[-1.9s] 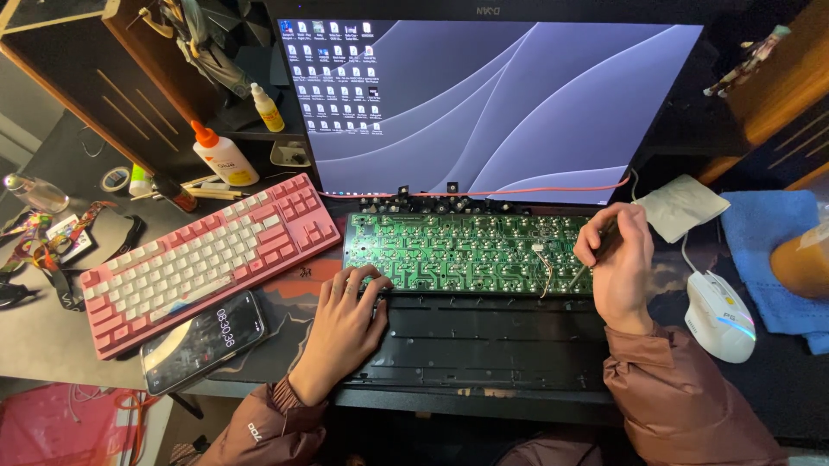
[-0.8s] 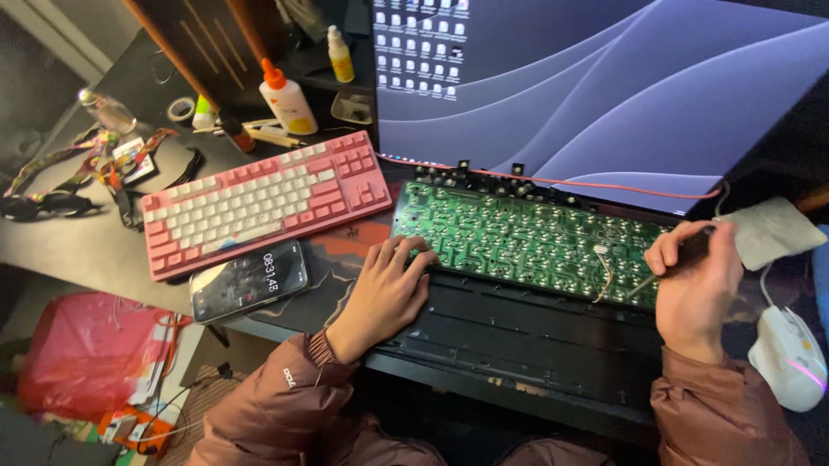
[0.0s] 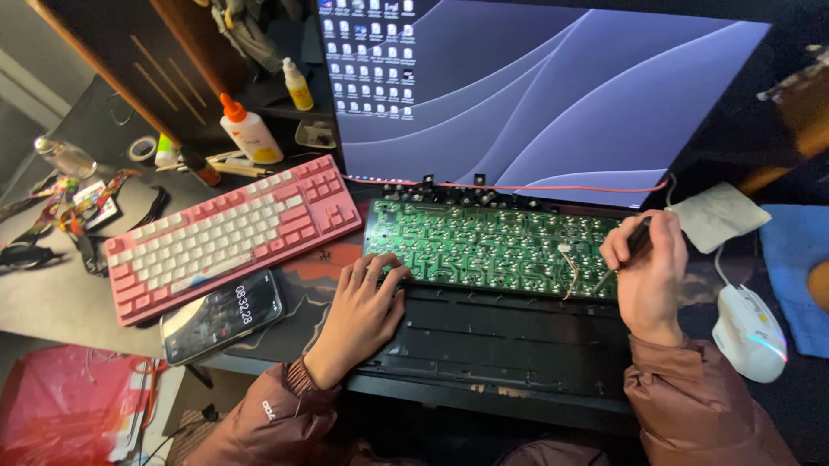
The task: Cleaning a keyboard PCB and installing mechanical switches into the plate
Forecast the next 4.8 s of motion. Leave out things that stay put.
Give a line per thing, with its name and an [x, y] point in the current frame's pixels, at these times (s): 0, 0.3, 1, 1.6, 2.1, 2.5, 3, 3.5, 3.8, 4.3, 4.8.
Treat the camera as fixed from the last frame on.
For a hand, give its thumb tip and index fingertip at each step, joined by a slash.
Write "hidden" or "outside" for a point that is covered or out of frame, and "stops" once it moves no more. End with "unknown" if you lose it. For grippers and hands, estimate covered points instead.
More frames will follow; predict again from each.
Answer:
left hand: [401, 292]/[407, 274] [400, 291]/[406, 275] [398, 291]/[407, 278] [399, 291]/[406, 278] [399, 291]/[406, 278] [399, 291]/[406, 277] [398, 291]/[407, 278] [397, 291]/[406, 278] [414, 296]/[409, 275] [410, 301]/[403, 279] [410, 300]/[392, 263]
right hand: [657, 216]/[643, 228] [673, 214]/[624, 238] [670, 213]/[627, 235] [670, 212]/[624, 234] [677, 215]/[629, 227] [678, 213]/[630, 242] [676, 213]/[625, 244] [660, 214]/[611, 223] [599, 223]/[590, 226] [495, 237]/[502, 201] [502, 233]/[505, 207]

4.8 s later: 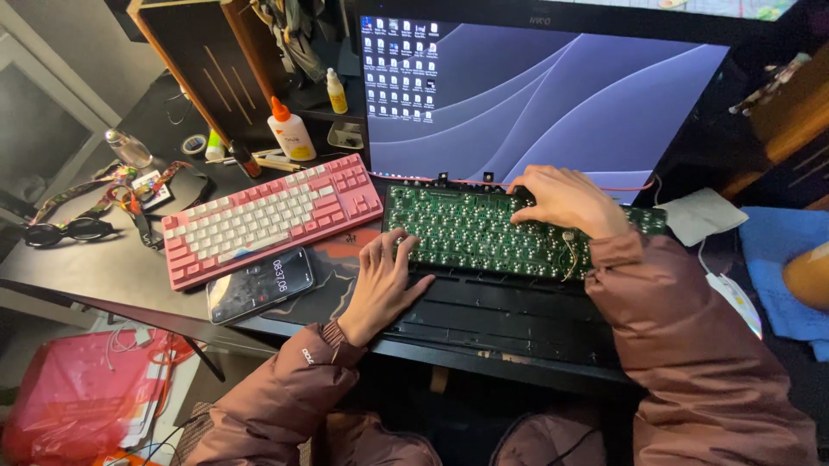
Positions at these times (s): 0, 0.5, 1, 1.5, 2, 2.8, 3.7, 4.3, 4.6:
keyboard PCB and switch plate assembly: [518, 236] [526, 301] [522, 312] [525, 310] [523, 307] [516, 303] stops
left hand: [429, 277]/[416, 241] [415, 335]/[422, 291] [416, 352]/[436, 271] [411, 348]/[443, 263] [411, 342]/[437, 260] [403, 343]/[431, 260] [393, 345]/[423, 250] [397, 341]/[419, 254] [401, 344]/[421, 258]
right hand: [512, 218]/[514, 197] [519, 342]/[517, 298] [518, 366]/[502, 275] [540, 363]/[514, 269] [535, 358]/[512, 266] [525, 360]/[506, 262] [631, 377]/[602, 269] stops

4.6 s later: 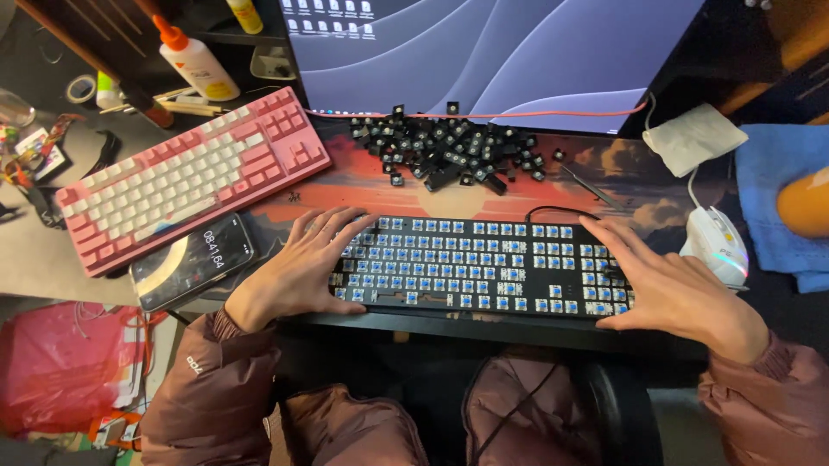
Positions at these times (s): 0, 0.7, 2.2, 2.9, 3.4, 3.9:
black-handled screwdriver: hidden hidden [480, 214] [429, 211] [365, 174] [346, 172]
left hand: [360, 314]/[374, 218] [376, 307]/[375, 217] [278, 210]/[291, 190] [349, 211]/[342, 213] [350, 219]/[345, 218] [340, 218]/[345, 203]
right hand: [601, 329]/[583, 220] [611, 320]/[595, 210] [474, 234]/[448, 200] [428, 232]/[396, 200] [352, 199]/[355, 176] [329, 176]/[337, 175]

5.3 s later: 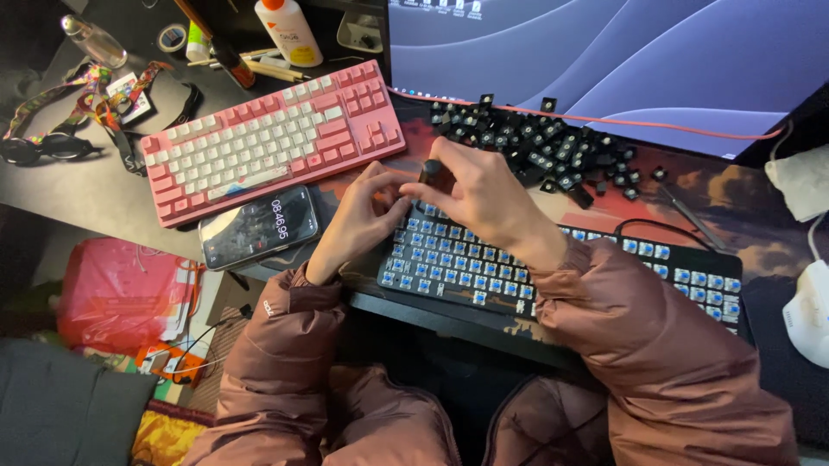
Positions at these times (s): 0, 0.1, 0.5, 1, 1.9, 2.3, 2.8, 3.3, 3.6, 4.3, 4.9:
black-handled screwdriver: [427, 179] [427, 179] [417, 178] [423, 180] [422, 179] [419, 179] [414, 177] [416, 184] [407, 169] [416, 175] [415, 173]
left hand: [409, 201]/[416, 184] [395, 182]/[412, 173] [414, 192]/[418, 181] [408, 194]/[418, 179] [428, 197]/[431, 195] [428, 200]/[429, 201] [417, 191]/[417, 176] [434, 195]/[413, 154] [420, 187]/[415, 172] [421, 196]/[412, 174] [417, 196]/[415, 164]
right hand: [405, 190]/[432, 179] [401, 198]/[435, 182] [391, 204]/[419, 158] [395, 207]/[395, 154] [404, 180]/[400, 145] [406, 183]/[401, 142] [416, 168]/[396, 146] [413, 169]/[400, 148] [414, 162]/[396, 135] [401, 189]/[403, 154] [405, 177]/[397, 155]

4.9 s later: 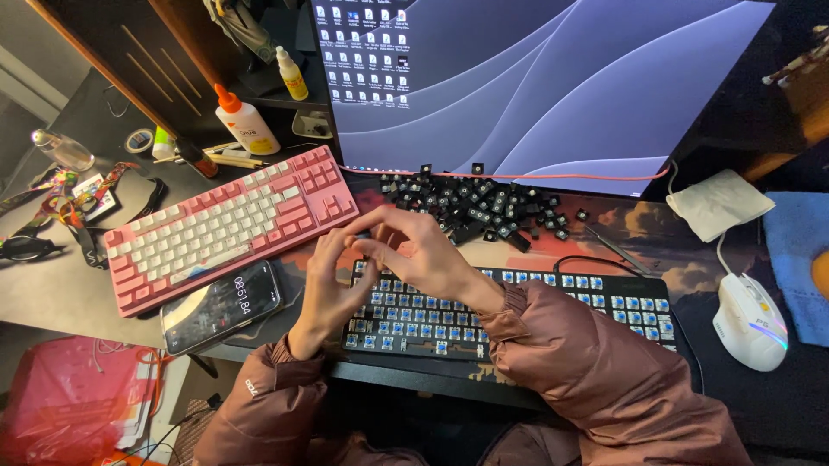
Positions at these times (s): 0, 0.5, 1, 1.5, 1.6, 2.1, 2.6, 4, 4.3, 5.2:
left hand: [371, 260]/[366, 233] [377, 260]/[360, 238] [372, 254]/[365, 245] [372, 257]/[363, 249] [383, 260]/[363, 233] [374, 258]/[363, 245] stops
right hand: [353, 245]/[344, 227] [356, 253]/[356, 228] [357, 246]/[348, 208] [362, 236]/[347, 225] [363, 246]/[358, 223] [351, 254]/[348, 214] [357, 240]/[341, 223] [356, 253]/[357, 226] [354, 253]/[349, 227] [355, 238]/[336, 218]

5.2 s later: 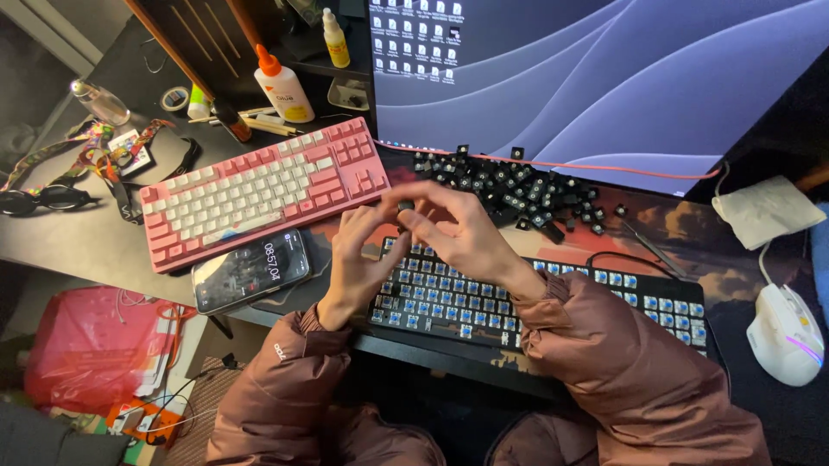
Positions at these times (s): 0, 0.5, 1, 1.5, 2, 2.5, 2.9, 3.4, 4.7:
black-handled screwdriver: [405, 211] [408, 217] [410, 219] [422, 215] [415, 209] [413, 209] [420, 204] [425, 203] [417, 206]
left hand: [406, 231]/[402, 218] [415, 239]/[399, 208] [410, 236]/[398, 220] [325, 218]/[336, 199] [357, 216]/[345, 213] [360, 218]/[352, 217] [372, 222]/[369, 218] [384, 266]/[378, 266] [376, 283]/[374, 280]
right hand: [397, 213]/[379, 190] [396, 223]/[391, 203] [395, 228]/[397, 197] [397, 213]/[424, 198] [401, 208]/[408, 197] [399, 210]/[402, 198] [407, 197]/[413, 188] [422, 187]/[424, 182] [412, 195]/[412, 189]

